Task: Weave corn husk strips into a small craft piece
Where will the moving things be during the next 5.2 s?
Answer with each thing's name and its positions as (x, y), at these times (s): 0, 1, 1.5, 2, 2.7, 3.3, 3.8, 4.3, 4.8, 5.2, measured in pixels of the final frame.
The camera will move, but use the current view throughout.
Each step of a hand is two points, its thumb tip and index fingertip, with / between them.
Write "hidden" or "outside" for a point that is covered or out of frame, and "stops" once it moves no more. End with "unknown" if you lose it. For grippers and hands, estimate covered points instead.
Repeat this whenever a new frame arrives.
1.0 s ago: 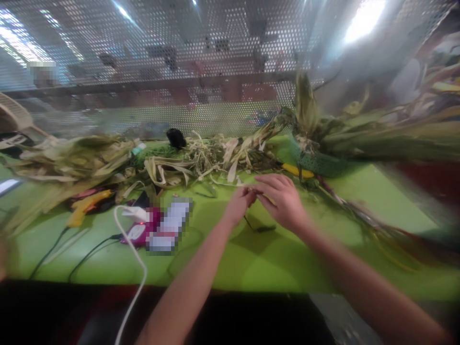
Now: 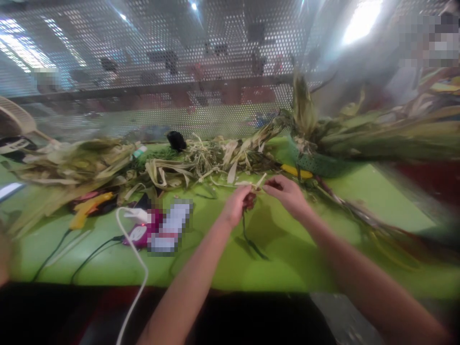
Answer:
small woven corn husk piece with loose strip ends: (255, 189) (266, 198) (249, 186) (251, 187) (252, 189) (256, 190) (260, 190) (262, 190) (257, 188) (257, 186)
left hand: (254, 186)/(256, 192) (275, 207)/(277, 210) (248, 181)/(249, 181) (253, 184)/(257, 185) (252, 183)/(255, 191) (254, 185)/(258, 196) (260, 191)/(265, 197) (261, 192)/(266, 191) (258, 189)/(262, 191) (257, 188)/(259, 191)
right hand: (264, 188)/(266, 190) (264, 187)/(267, 191) (257, 194)/(258, 194) (258, 195)/(259, 197) (260, 188)/(264, 194) (266, 186)/(268, 191) (267, 183)/(271, 188) (267, 180)/(269, 188) (261, 190)/(266, 193) (268, 184)/(270, 183)

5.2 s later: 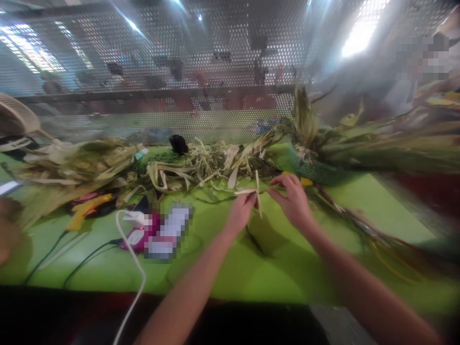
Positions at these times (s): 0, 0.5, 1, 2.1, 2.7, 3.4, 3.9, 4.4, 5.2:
left hand: (258, 194)/(260, 197) (257, 193)/(257, 199) (259, 194)/(259, 200) (265, 203)/(266, 209) (253, 188)/(260, 193) (259, 195)/(258, 194) (257, 194)/(255, 197) (257, 194)/(255, 198) (267, 205)/(265, 205)
right hand: (269, 191)/(271, 190) (261, 198)/(266, 203) (264, 192)/(266, 193) (264, 196)/(268, 199) (265, 191)/(267, 194) (261, 195)/(266, 201) (261, 200)/(265, 204) (262, 195)/(264, 198) (263, 197)/(264, 198)

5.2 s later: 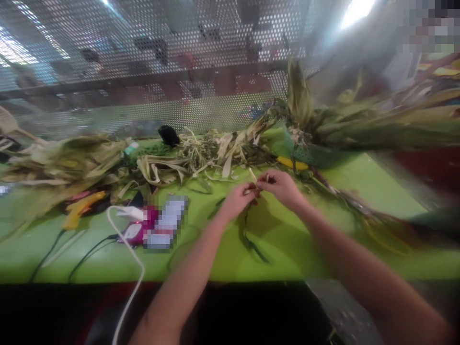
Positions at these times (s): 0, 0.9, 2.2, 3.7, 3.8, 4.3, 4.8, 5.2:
small woven corn husk piece with loose strip ends: (254, 186) (248, 185) (243, 184) (256, 183) (255, 182) (250, 183) stops
left hand: (261, 192)/(259, 192) (249, 182)/(248, 184) (249, 179)/(245, 182) (258, 188)/(260, 190) (258, 187)/(259, 188) (251, 182)/(251, 187) (248, 181)/(249, 185) (251, 186)/(251, 190)
right hand: (257, 184)/(258, 185) (256, 187)/(257, 190) (248, 195)/(243, 195) (260, 181)/(260, 182) (261, 181)/(261, 180) (258, 183)/(259, 185) (255, 184)/(256, 185) (255, 185)/(253, 185)

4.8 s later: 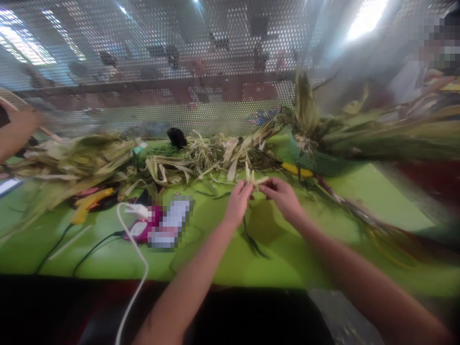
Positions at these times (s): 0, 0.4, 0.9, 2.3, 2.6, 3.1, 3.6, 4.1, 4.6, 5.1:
small woven corn husk piece with loose strip ends: (253, 184) (254, 187) (261, 190) (256, 192) (257, 194) (256, 197) (256, 199) (257, 193) (257, 193) (247, 192)
left hand: (253, 185)/(254, 189) (255, 190)/(256, 194) (267, 196)/(261, 201) (259, 197)/(258, 198) (258, 201)/(258, 202) (258, 202)/(259, 201) (259, 204)/(260, 205) (263, 197)/(259, 199) (265, 197)/(260, 198) (252, 182)/(245, 184)
right hand: (260, 188)/(261, 189) (260, 190)/(258, 189) (258, 189)/(270, 187) (263, 190)/(261, 192) (263, 194)/(261, 198) (263, 196)/(257, 199) (265, 197)/(259, 202) (265, 189)/(262, 185) (260, 191)/(265, 190) (249, 198)/(248, 196)

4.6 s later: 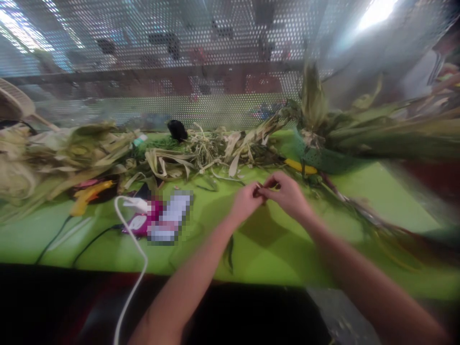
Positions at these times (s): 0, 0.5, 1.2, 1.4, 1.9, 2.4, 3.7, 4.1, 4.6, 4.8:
small woven corn husk piece with loose strip ends: (259, 190) (249, 188) (251, 187) (254, 184) (255, 184) (261, 186) (264, 189) (269, 194) (264, 185) (257, 183)
left hand: (267, 194)/(262, 194) (254, 178)/(247, 179) (254, 177)/(249, 180) (258, 180)/(253, 184) (257, 178)/(252, 186) (261, 182)/(264, 191) (272, 197)/(272, 199) (274, 200)/(274, 204) (263, 183)/(270, 192) (257, 179)/(262, 180)
right hand: (263, 188)/(268, 186) (251, 194)/(250, 192) (259, 193)/(261, 196) (261, 184)/(262, 182) (267, 182)/(269, 187) (264, 182)/(266, 184) (268, 181)/(267, 184) (268, 183)/(270, 186) (268, 178)/(272, 183) (270, 178)/(272, 178)

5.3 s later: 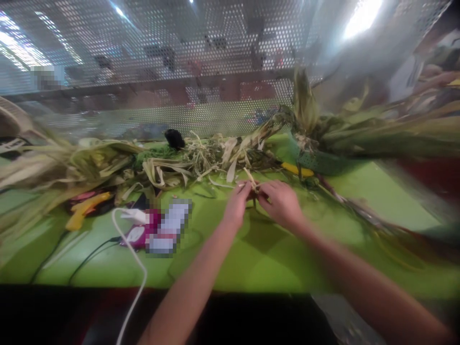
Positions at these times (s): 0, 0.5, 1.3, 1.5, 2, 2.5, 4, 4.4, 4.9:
small woven corn husk piece with loose strip ends: (254, 189) (249, 188) (250, 190) (258, 190) (262, 194) (261, 189) stops
left hand: (253, 183)/(255, 184) (247, 180)/(251, 185) (252, 183)/(248, 190) (258, 186)/(257, 191) (268, 194)/(265, 201) (260, 189)/(260, 198) (260, 188)/(259, 195) (260, 187)/(260, 192) (262, 191)/(264, 192)
right hand: (261, 194)/(262, 198) (260, 188)/(261, 191) (266, 189)/(269, 193) (262, 187)/(261, 188) (268, 180)/(275, 186) (261, 191)/(265, 191) (262, 190)/(264, 181) (264, 188)/(264, 183) (263, 188)/(268, 187)

